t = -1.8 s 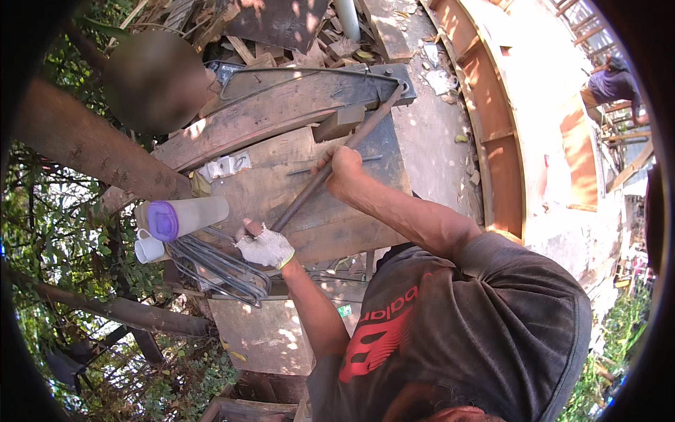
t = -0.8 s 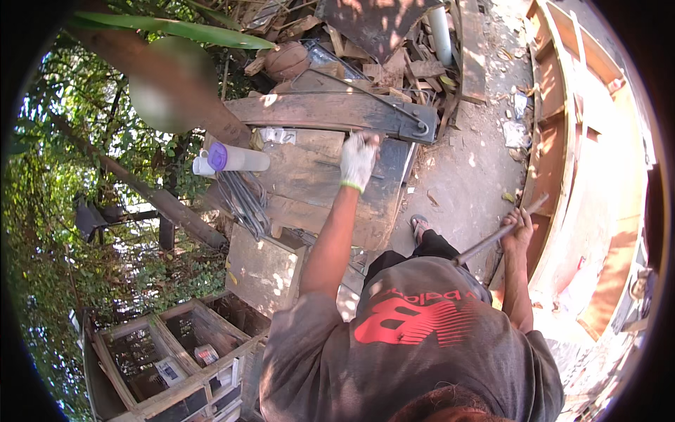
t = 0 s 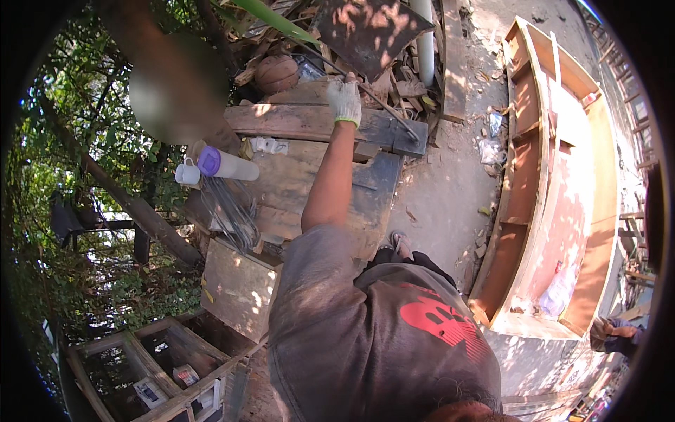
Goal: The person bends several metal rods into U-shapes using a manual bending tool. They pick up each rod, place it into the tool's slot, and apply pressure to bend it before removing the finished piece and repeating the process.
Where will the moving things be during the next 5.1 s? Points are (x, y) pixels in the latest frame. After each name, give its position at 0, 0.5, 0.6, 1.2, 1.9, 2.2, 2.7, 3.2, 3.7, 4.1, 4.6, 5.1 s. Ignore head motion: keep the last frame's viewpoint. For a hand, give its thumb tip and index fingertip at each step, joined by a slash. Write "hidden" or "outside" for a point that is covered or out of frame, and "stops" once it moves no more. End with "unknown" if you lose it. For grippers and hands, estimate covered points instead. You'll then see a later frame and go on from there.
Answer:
rusty metal pipe bending tool: (484, 301) (479, 329) (480, 325) (482, 313) (456, 337) (445, 346) (427, 360) (430, 354) (432, 349) (438, 322) (444, 285) (447, 243)
bent U-shaped metal rod: (353, 82) (390, 61) (398, 71) (404, 78) (422, 97) (435, 103) (467, 211) (527, 254) (536, 283) (536, 283) hidden hidden
left hand: (352, 74)/(355, 76) (393, 71)/(399, 58) (398, 78)/(404, 65) (406, 93)/(409, 76) (418, 105)/(431, 106) (429, 113)/(429, 122) (477, 216)/(476, 216) (539, 243)/(542, 245) (453, 275)/(448, 266) (434, 260)/(424, 255) (382, 269)/(375, 264) (311, 269)/(315, 267)
right hand: (480, 326)/(479, 328) (476, 326)/(473, 332) (480, 319)/(476, 325) (474, 320)/(469, 323) (465, 328)/(462, 331) (454, 335)/(453, 338) (425, 355)/(420, 356) (424, 368)/(419, 367) (441, 367)/(437, 366) (495, 347)/(494, 346) (472, 276)/(474, 272) (461, 260)/(465, 253)

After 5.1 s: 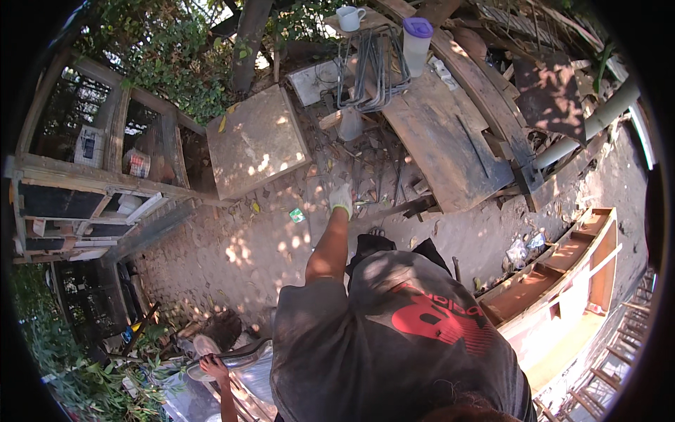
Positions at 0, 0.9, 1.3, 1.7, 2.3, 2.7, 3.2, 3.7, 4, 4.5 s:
rusty metal pipe bending tool: (457, 270) hidden hidden hidden (447, 244) (459, 181) (370, 65) (377, 82) (368, 88) (417, 74)
bent U-shaped metal rod: hidden hidden (370, 76) (365, 88) (363, 114) (371, 117) (369, 114) (365, 129) (361, 145) (390, 174)
left hand: (348, 184)/(351, 186) (356, 78)/(347, 83) (381, 94)/(374, 95) (382, 122)/(374, 126) (376, 151)/(361, 149) (383, 153)/(374, 148) (392, 158)/(382, 153) (365, 172)/(357, 175) (358, 193)/(351, 192) (349, 217)/(347, 209)
right hand: (455, 292)/(459, 290) (454, 286)/(458, 286) (454, 286)/(458, 286) (456, 287)/(460, 287) (469, 297)/(469, 295) (441, 182)/(453, 189) (353, 75)/(354, 69) (363, 89)/(361, 87) (374, 93)/(377, 87) (393, 65)/(398, 70)

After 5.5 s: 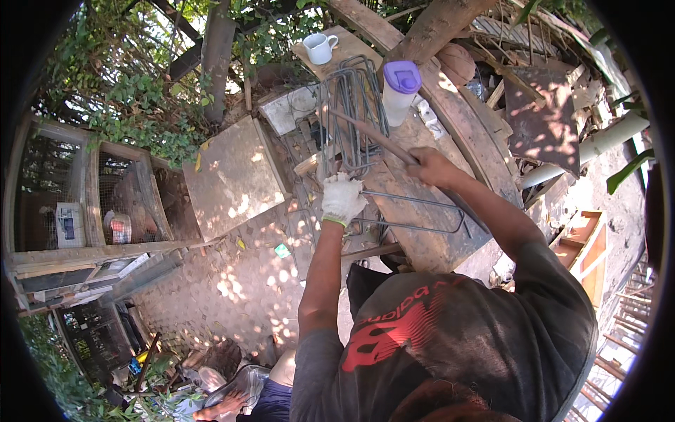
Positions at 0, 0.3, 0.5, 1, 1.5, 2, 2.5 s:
rusty metal pipe bending tool: (407, 159) (459, 193) (441, 206) stops
plastic pitcher with purple lid: (400, 92) (400, 92) (400, 92) (404, 86) (366, 6) (375, 13) (374, 6)
left hand: (366, 197)/(355, 191) (362, 197)/(357, 188) (363, 198)/(358, 186) (369, 187)/(367, 178) (371, 188)/(369, 178) (378, 183)/(371, 179) (370, 187)/(370, 178)
right hand: (407, 170)/(411, 169) (463, 202)/(465, 197) (450, 169)/(453, 150) (408, 85)/(398, 49) outside (366, 0)/outside (342, 106)/(334, 84)

